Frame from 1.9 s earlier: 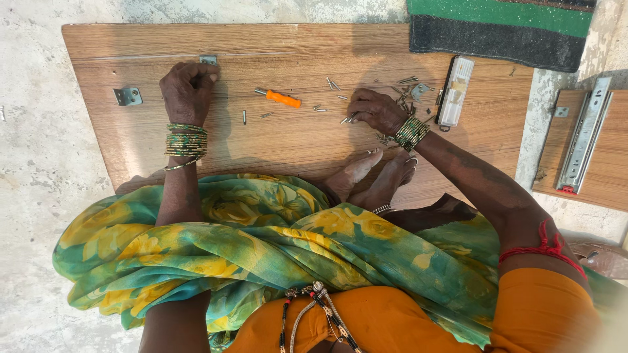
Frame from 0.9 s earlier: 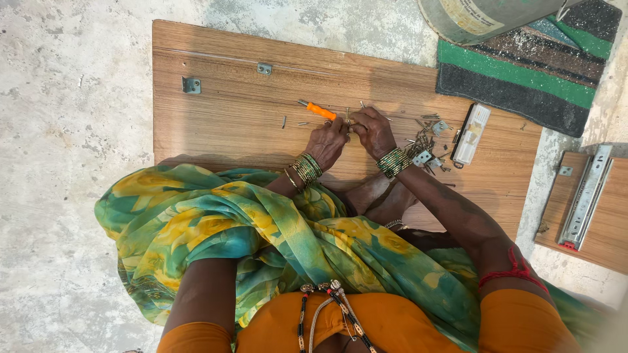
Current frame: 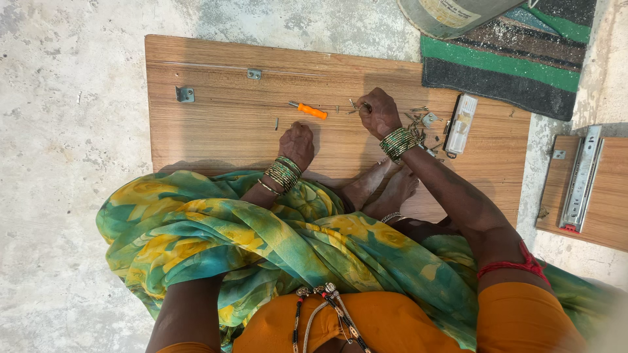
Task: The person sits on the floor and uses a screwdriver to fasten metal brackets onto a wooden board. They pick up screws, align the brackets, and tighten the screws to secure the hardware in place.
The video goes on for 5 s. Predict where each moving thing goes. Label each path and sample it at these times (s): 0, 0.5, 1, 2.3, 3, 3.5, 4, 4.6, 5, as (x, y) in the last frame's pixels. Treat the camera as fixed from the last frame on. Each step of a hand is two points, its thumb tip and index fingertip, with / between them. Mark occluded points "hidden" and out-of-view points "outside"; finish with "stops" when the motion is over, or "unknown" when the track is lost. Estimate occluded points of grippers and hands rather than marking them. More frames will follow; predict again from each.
handful of silver screws: hidden (372, 108) (359, 103) (346, 107) (312, 99) (306, 101) (305, 104) (303, 103) (299, 104)
small bunch of screws: hidden hidden hidden (317, 132) (296, 103) (292, 102) (288, 101) (278, 107) (277, 106)
left hand: (307, 143)/(303, 137) (306, 141)/(304, 134) (308, 144)/(310, 135) (318, 123)/(319, 124) (293, 104)/(301, 103) (290, 102)/(297, 98) (285, 101)/(297, 93) (263, 80)/(297, 92) (260, 79)/(295, 90)
right hand: (356, 113)/(356, 107) (371, 110)/(376, 107) (353, 106)/(356, 103) (346, 101)/(342, 95) (308, 107)/(303, 95) (309, 106)/(303, 92) (309, 107)/(300, 95) (321, 74)/(293, 91) (315, 90)/(287, 86)

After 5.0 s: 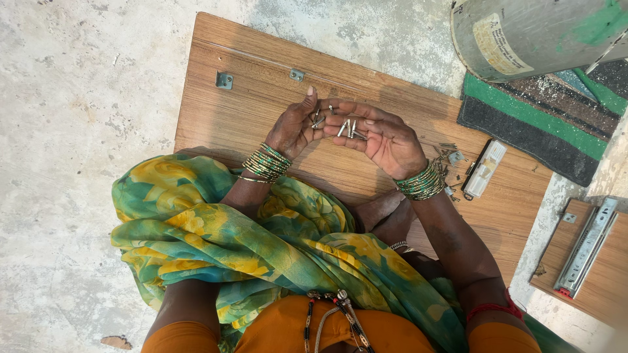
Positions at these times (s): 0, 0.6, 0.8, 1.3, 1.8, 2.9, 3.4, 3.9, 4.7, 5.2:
handful of silver screws: (349, 128) (349, 126) (348, 126) (348, 125) (349, 125) (347, 131) (346, 134) (350, 136) (394, 120) hidden
right hand: (371, 120)/(341, 106) (370, 124)/(340, 103) (365, 127)/(339, 104) (365, 127)/(340, 104) (374, 110)/(341, 108) (354, 134)/(339, 116) (352, 136)/(338, 123) (350, 143)/(342, 124) (378, 116)/(377, 110) (383, 121)/(380, 114)

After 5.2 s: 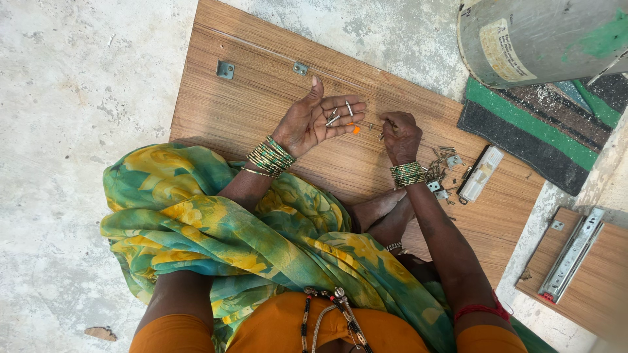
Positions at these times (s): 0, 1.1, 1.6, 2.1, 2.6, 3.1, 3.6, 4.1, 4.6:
orange-handled screwdriver: (356, 129) (356, 129) (356, 129) (353, 115) (349, 105) stops
single silver screw: hidden (390, 125) (362, 122) (334, 89) (333, 82) (336, 85) stops
left hand: (315, 77)/(358, 99) (370, 158)/(379, 150) (356, 129)/(362, 117) (328, 87)/(330, 81) (325, 80)/(325, 74) (327, 83)/(330, 78) (330, 85)/(331, 80) stops
right hand: (386, 122)/(383, 115) (394, 132)/(389, 119) (372, 129)/(371, 105) (354, 116)/(360, 100) (349, 117)/(353, 104) (351, 116)/(356, 100) (351, 116)/(355, 101) (357, 112)/(359, 97) (355, 109)/(354, 95)

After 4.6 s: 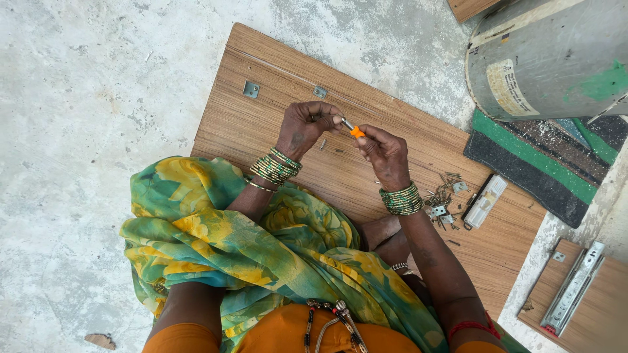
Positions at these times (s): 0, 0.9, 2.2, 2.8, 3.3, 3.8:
orange-handled screwdriver: (357, 132) (350, 102) (332, 90) (332, 92) hidden hidden
single silver screw: (342, 120) (328, 91) (321, 90) hidden hidden hidden
left hand: (337, 120)/(339, 114) (302, 102)/(304, 99) (313, 93)/(313, 90) (313, 93)/(314, 90) (313, 93)/(314, 91) (320, 95)/(315, 90)
right hand: (359, 140)/(358, 127) (348, 102)/(348, 98) (335, 89)/(350, 99) (327, 91)/(333, 94) (327, 89)/(340, 96) (326, 91)/(339, 92)

